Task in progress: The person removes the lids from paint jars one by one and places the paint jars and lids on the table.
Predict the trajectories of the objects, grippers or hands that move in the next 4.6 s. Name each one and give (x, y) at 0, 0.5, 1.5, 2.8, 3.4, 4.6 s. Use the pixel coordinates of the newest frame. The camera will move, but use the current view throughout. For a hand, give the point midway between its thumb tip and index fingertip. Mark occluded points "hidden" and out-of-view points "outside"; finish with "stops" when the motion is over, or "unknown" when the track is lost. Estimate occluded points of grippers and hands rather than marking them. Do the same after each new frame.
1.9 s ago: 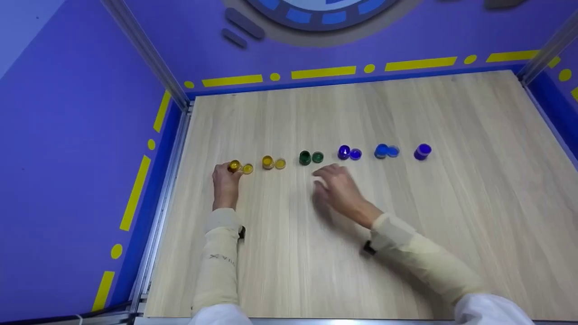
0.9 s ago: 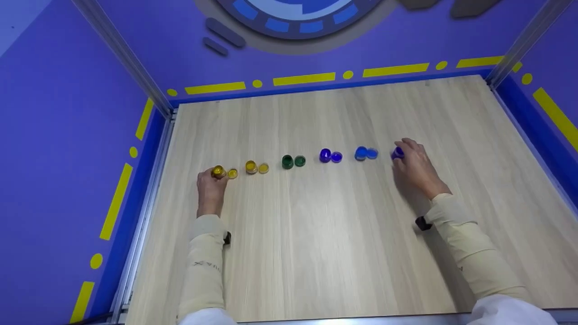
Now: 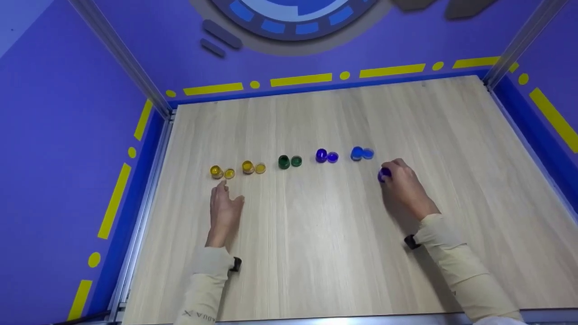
purple paint jar: (384, 176) (370, 187) (323, 210) (318, 212) stops
purple paint jar lid: (386, 172) (372, 184) (325, 207) (319, 209) stops
left hand: (238, 191) (279, 203) (324, 213) (321, 217) stops
right hand: (387, 175) (370, 187) (327, 210) (319, 217) (323, 213) (317, 219)

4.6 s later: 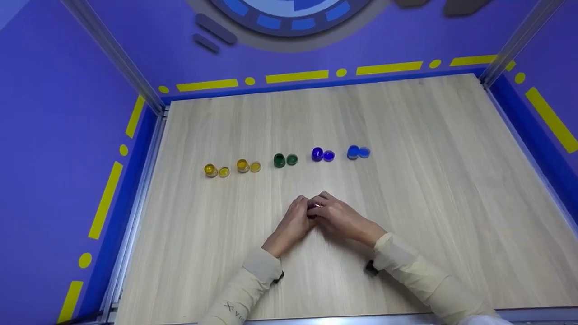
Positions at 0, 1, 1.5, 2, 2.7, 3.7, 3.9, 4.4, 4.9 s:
right hand: (313, 219) (314, 213) (313, 214) (314, 218) (319, 207) (314, 214) (313, 215) (324, 204) (315, 213)

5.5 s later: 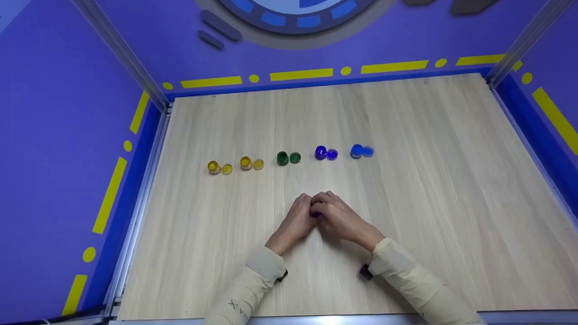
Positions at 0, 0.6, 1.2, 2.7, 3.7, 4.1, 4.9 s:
purple paint jar: (315, 213) (317, 209) (314, 209) (318, 212) (341, 206) (358, 199) (385, 182)
purple paint jar lid: (316, 209) (318, 206) (315, 207) (352, 210) (393, 204) (405, 204) (419, 200)
left hand: (318, 215) (317, 215) (318, 214) (324, 216) (346, 210) (363, 203) (388, 188)
right hand: (317, 217) (317, 208) (317, 212) (355, 212) (394, 208) (404, 207) (418, 203)

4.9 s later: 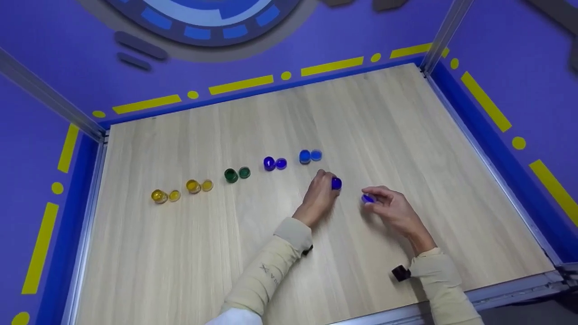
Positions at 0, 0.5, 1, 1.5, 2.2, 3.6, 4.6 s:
purple paint jar: (335, 184) (342, 168) (345, 157) (344, 149) stops
purple paint jar lid: (368, 199) (370, 195) (374, 190) (378, 182) (373, 147) (356, 148) (357, 149)
left hand: (339, 190) (345, 173) (348, 163) (348, 155) (349, 154) (348, 153) (337, 164)
right hand: (367, 202) (371, 199) (374, 194) (379, 184) (372, 151) (357, 153) (363, 151)

